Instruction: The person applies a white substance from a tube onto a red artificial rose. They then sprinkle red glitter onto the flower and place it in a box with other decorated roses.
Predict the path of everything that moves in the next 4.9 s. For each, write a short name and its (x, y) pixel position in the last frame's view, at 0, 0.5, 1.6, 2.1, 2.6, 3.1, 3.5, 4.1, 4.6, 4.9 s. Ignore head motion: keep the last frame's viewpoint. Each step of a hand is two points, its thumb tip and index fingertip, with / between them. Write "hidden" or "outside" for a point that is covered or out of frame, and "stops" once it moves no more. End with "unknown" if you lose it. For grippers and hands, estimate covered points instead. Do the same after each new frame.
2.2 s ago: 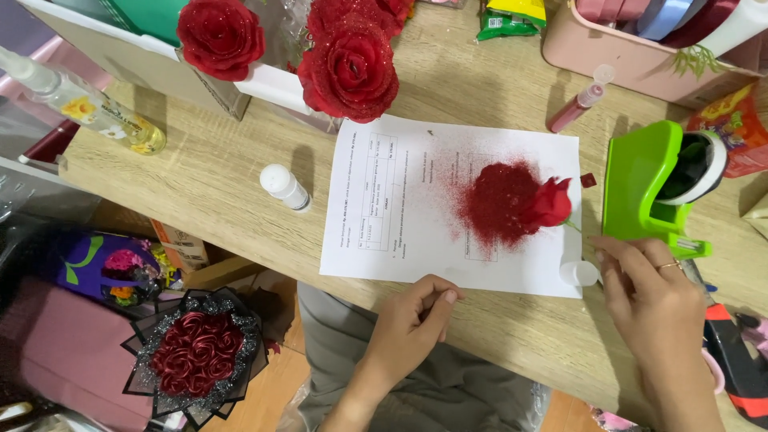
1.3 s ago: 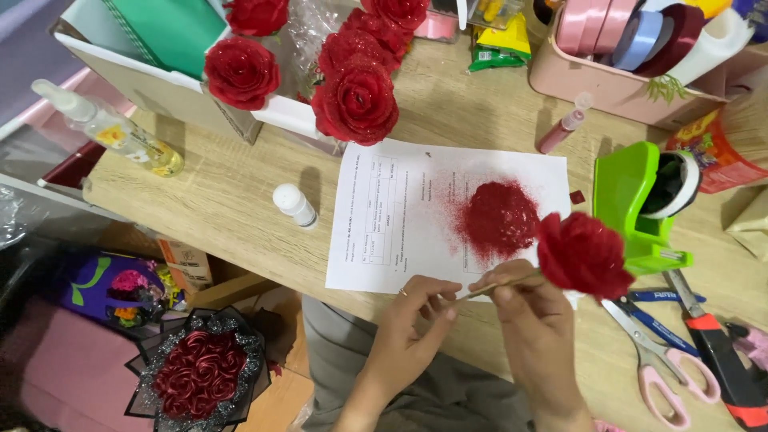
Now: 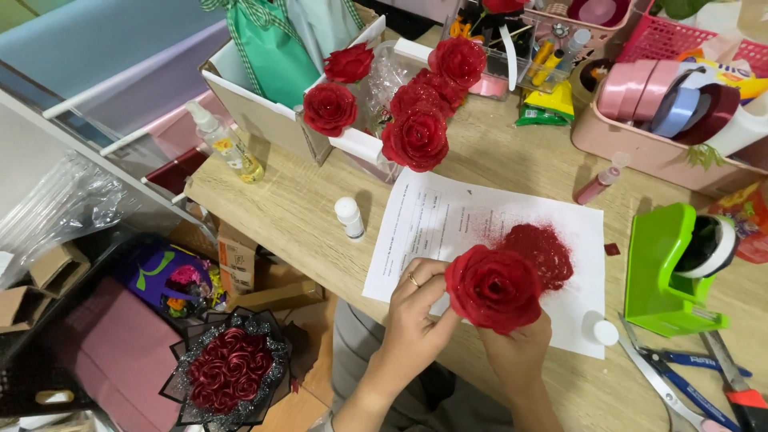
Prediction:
red artificial rose with glitter: (493, 288) (258, 202) (354, 48) (377, 46) (387, 70) (385, 86) stops
left hand: (467, 291)/(470, 280) (325, 219)/(313, 200) (362, 96)/(366, 96) (366, 97)/(370, 93) (372, 113)/(372, 120) (370, 124)/(371, 136) (371, 129)/(374, 134) (363, 135)/(372, 125) (318, 175)/(324, 170) (266, 196)/(261, 184)
right hand: (472, 301)/(479, 306) (501, 301)/(491, 295) (516, 298)/(530, 270) (512, 298)/(527, 269) (508, 297)/(521, 268) (504, 296)/(515, 268) (503, 294)/(514, 268) (505, 297)/(515, 272) (505, 298)/(513, 271) (534, 297)/(542, 265)

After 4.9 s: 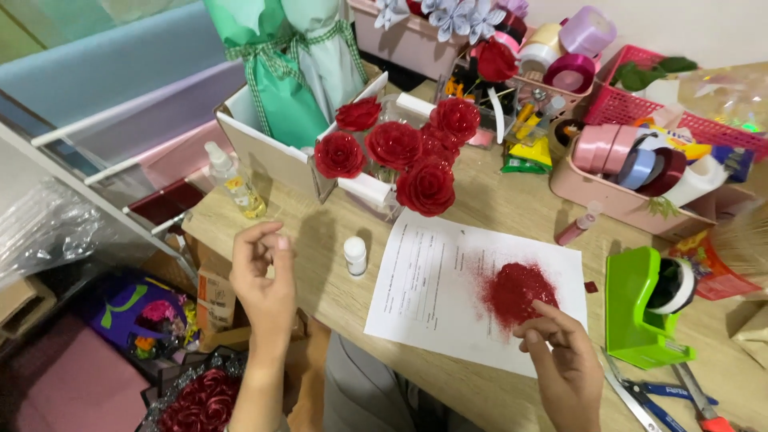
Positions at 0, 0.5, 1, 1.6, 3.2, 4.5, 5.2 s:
left hand: (284, 239)/(279, 227) (304, 249)/(270, 231) (312, 226)/(274, 216) (310, 222)/(277, 212) (281, 154)/(290, 135) outside outside/(314, 16)
right hand: (531, 334)/(537, 305) (644, 203)/(649, 151) (592, 3)/outside (556, 49)/(562, 46) outside outside outside

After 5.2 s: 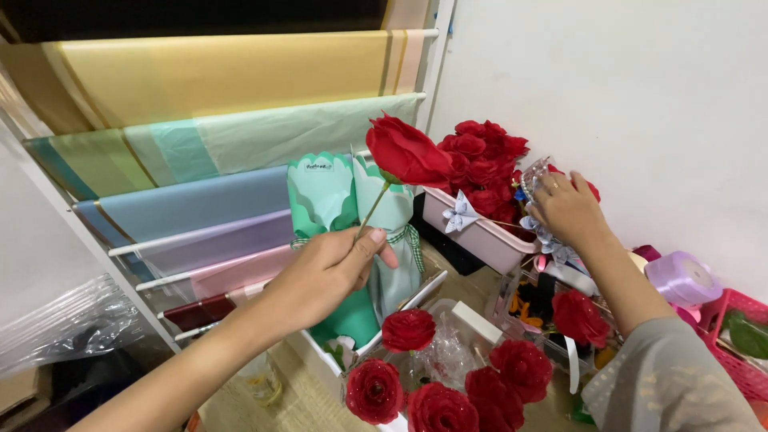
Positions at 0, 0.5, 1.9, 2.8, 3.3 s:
red artificial rose: (406, 151) (396, 163) outside outside outside
left hand: (375, 227)/(379, 275) (362, 237)/(368, 281) outside outside outside
right hand: (527, 210)/(533, 196) (496, 216)/(497, 207) outside outside outside

